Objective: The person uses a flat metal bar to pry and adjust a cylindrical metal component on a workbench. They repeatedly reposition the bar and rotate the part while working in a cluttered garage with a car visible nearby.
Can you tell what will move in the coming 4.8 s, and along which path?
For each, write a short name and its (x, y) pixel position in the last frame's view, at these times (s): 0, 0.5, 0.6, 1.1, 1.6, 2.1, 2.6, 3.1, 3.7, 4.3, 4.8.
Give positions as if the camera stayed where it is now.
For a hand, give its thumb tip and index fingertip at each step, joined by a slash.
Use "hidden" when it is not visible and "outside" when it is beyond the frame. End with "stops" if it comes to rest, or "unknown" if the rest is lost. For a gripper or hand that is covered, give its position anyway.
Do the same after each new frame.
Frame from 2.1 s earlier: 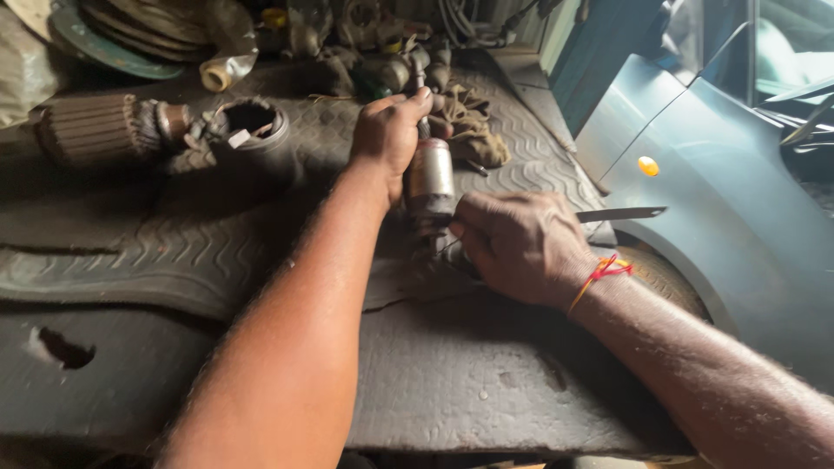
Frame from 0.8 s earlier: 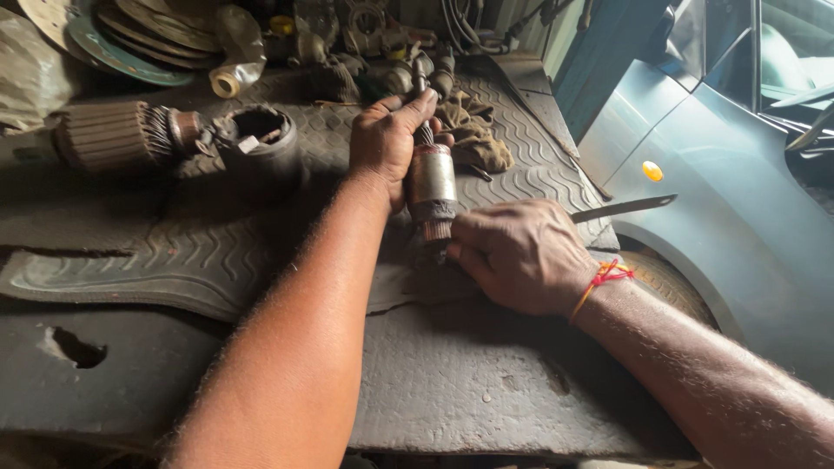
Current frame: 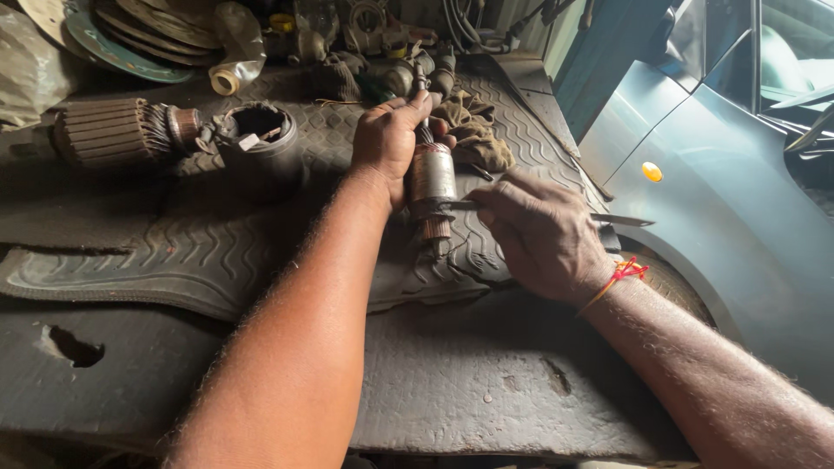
long flat metal bar (saw blade): (537, 211) (545, 219) (545, 223) (545, 220) (543, 222) (553, 195) (532, 207) (541, 218) (540, 209) (562, 201) (539, 216)
right hand: (487, 213)/(477, 199) (467, 226)/(458, 208) (476, 238)/(453, 229) (466, 246)/(444, 231) (468, 229)/(453, 222) (507, 195)/(507, 174) (474, 227)/(464, 213) (469, 245)/(477, 236) (464, 222)/(471, 211) (481, 226)/(498, 194) (459, 230)/(473, 224)

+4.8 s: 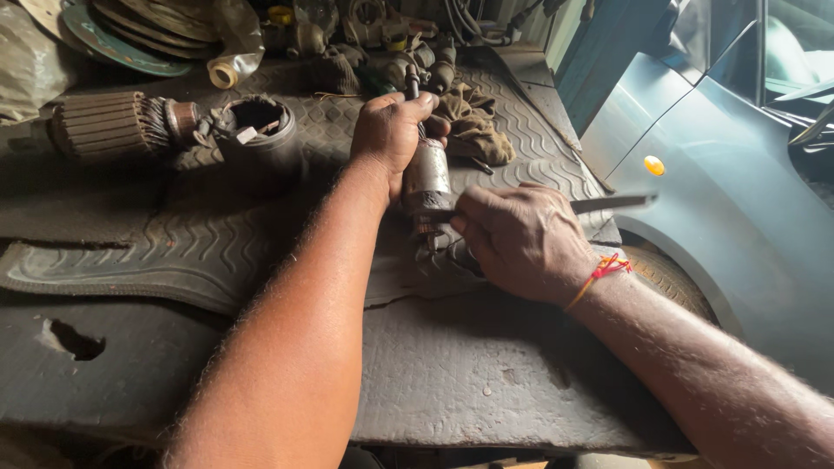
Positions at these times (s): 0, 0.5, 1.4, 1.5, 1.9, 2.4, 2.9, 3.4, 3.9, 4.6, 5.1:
small steel motor armature with shaft: (426, 169) (427, 170) (424, 171) (425, 171) (424, 170) (423, 173) (422, 170) (422, 172) (424, 170) (423, 172) (425, 143)
long flat metal bar (saw blade): (537, 208) (548, 209) (542, 199) (535, 201) (531, 208) (536, 209) (533, 204) (529, 208) (537, 212) (536, 209) (561, 185)
left hand: (430, 98)/(435, 109) (429, 99)/(430, 113) (424, 95)/(439, 108) (420, 87)/(437, 105) (430, 90)/(422, 114) (430, 91)/(431, 105) (417, 77)/(433, 99) (422, 85)/(429, 109) (424, 85)/(428, 108) (424, 81)/(417, 92) (422, 20)/(431, 24)
right hand: (457, 224)/(470, 217) (454, 238)/(468, 235) (473, 209)/(488, 208) (473, 213)/(484, 209) (458, 227)/(467, 218) (463, 241)/(471, 237) (463, 222)/(471, 210) (453, 226)/(460, 213) (456, 247)/(452, 234) (454, 226)/(462, 218) (516, 174)/(523, 171)

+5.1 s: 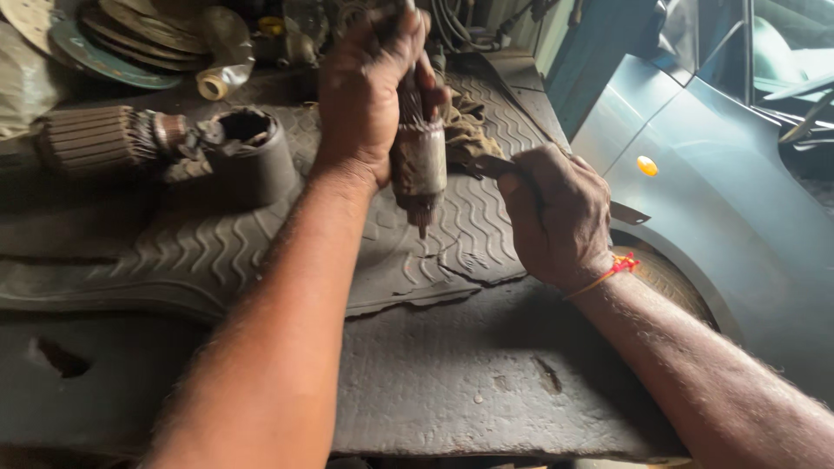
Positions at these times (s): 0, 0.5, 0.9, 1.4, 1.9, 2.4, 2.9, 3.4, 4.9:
small steel motor armature with shaft: (418, 147) (416, 171) (416, 168) (414, 169) (416, 176) (424, 175) (424, 177) (427, 178) (403, 163)
long flat metal bar (saw blade): (554, 188) (548, 187) (560, 224) (567, 217) (588, 216) (563, 211) (560, 198) (577, 206) (611, 224)
left hand: (412, 26)/(422, 30) (439, 105)/(425, 106) (427, 101)/(418, 101) (424, 106)/(403, 120) (429, 141)/(392, 122) (429, 133)/(387, 108) (428, 136)/(393, 114) (432, 133)/(395, 109) (443, 121)/(431, 148)
right hand: (509, 177)/(515, 174) (490, 184)/(506, 164) (469, 216)/(476, 199) (485, 195)/(496, 176) (487, 197)/(489, 187) (464, 209)/(469, 204) (474, 200)/(475, 196) (484, 198)/(484, 192) (496, 193)/(464, 177)

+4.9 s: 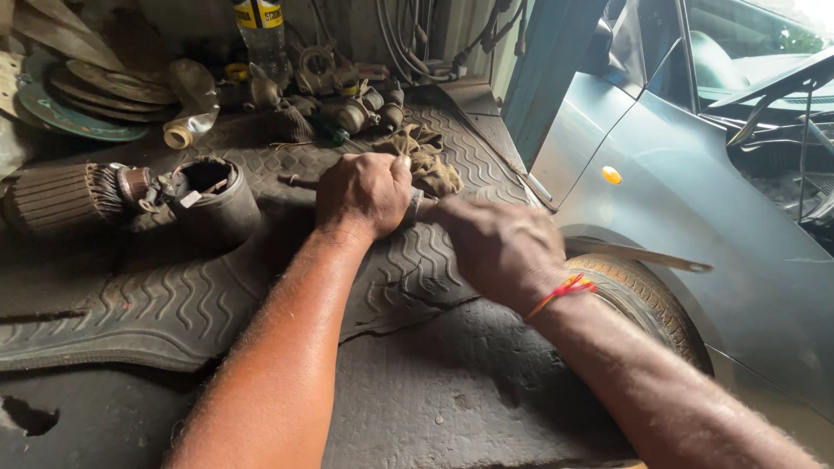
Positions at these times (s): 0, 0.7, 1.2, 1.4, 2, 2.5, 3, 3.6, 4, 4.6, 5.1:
small steel motor armature with shaft: (371, 197) (372, 199) (365, 201) (364, 201) (368, 199) (365, 203) (365, 200) (355, 205) stops
long flat metal bar (saw blade): (563, 242) (488, 182) (469, 295) (508, 246) (542, 107) (567, 146) (574, 149) (571, 141) (573, 147) (572, 132) (543, 126)
left hand: (404, 154)/(397, 179) (395, 158)/(388, 182) (395, 160)/(385, 181) (395, 161)/(386, 182) (400, 162)/(388, 184) (394, 162)/(385, 186) (395, 155)/(382, 176) (389, 156)/(369, 179) (390, 152)/(369, 176) (387, 154)/(361, 180) (389, 158)/(370, 181)
right hand: (454, 221)/(422, 209) (466, 156)/(461, 114) (457, 200)/(450, 188) (502, 180)/(482, 148) (484, 149)/(483, 153) (453, 173)/(458, 157) (447, 170)/(446, 162) (449, 174)/(448, 169) (444, 183)/(440, 182) (443, 197)/(440, 196) (441, 192)/(437, 199)

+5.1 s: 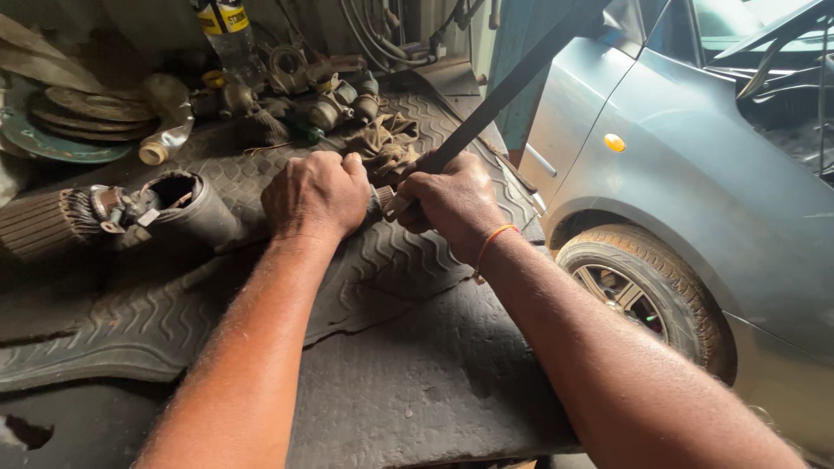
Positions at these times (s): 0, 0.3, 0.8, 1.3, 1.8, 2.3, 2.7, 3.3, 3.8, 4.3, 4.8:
small steel motor armature with shaft: (326, 210) (326, 209) (328, 213) (333, 215) (330, 219) (333, 226) stops
long flat metal bar (saw blade): (499, 100) (489, 101) (507, 92) (528, 89) (519, 92) (505, 86) (516, 104) (506, 93) (495, 90) stops
left hand: (352, 154)/(340, 180) (352, 155)/(336, 176) (352, 158)/(341, 181) (349, 173)/(346, 182) (370, 172)/(359, 186) (364, 257)/(358, 215) (372, 260)/(362, 207) (364, 270)/(359, 219) (368, 266)/(359, 220) (369, 268)/(360, 225) (386, 244)/(362, 217)
right hand: (403, 183)/(401, 191) (395, 192)/(398, 196) (402, 178)/(400, 178) (405, 175)/(398, 182) (413, 169)/(408, 174) (406, 175)/(401, 182) (411, 171)/(406, 182) (412, 176)/(407, 185) (404, 180)/(401, 190) (410, 176)/(405, 187) (409, 171)/(405, 174)

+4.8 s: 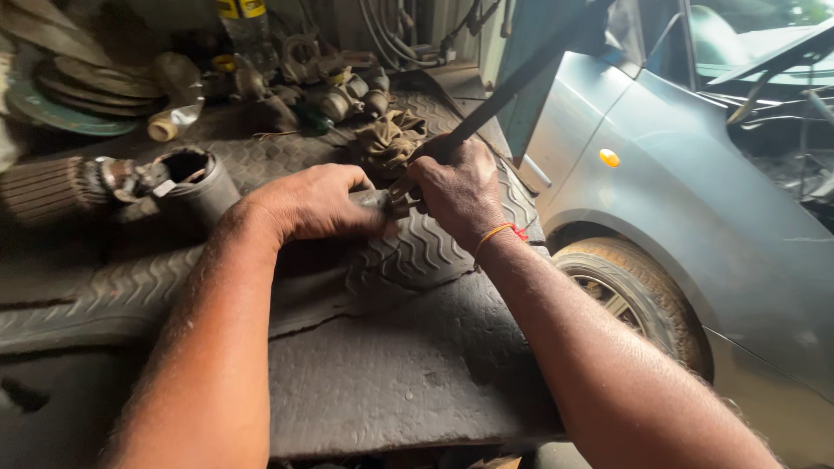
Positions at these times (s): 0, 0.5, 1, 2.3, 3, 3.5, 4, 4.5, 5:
small steel motor armature with shaft: (341, 210) (325, 224) (326, 247) (314, 244) (324, 243) (328, 237) (326, 239) (322, 245) (316, 248)
long flat metal bar (saw blade): (507, 90) (509, 80) (519, 94) (535, 120) (574, 119) (526, 119) (539, 117) (520, 118) (505, 119)
left hand: (389, 233)/(366, 206) (352, 175)/(348, 201) (356, 196)/(344, 214) (351, 198)/(345, 208) (358, 205)/(351, 216) (369, 203)/(356, 211) (364, 203)/(354, 211) (359, 196)/(348, 203) (352, 196)/(338, 209)
right hand: (417, 162)/(413, 165) (433, 142)/(426, 156) (438, 152)/(431, 159) (421, 196)/(412, 202) (448, 183)/(438, 186) (432, 193)/(427, 205) (432, 191)/(424, 200) (422, 195)/(414, 199) (417, 198)/(413, 202)

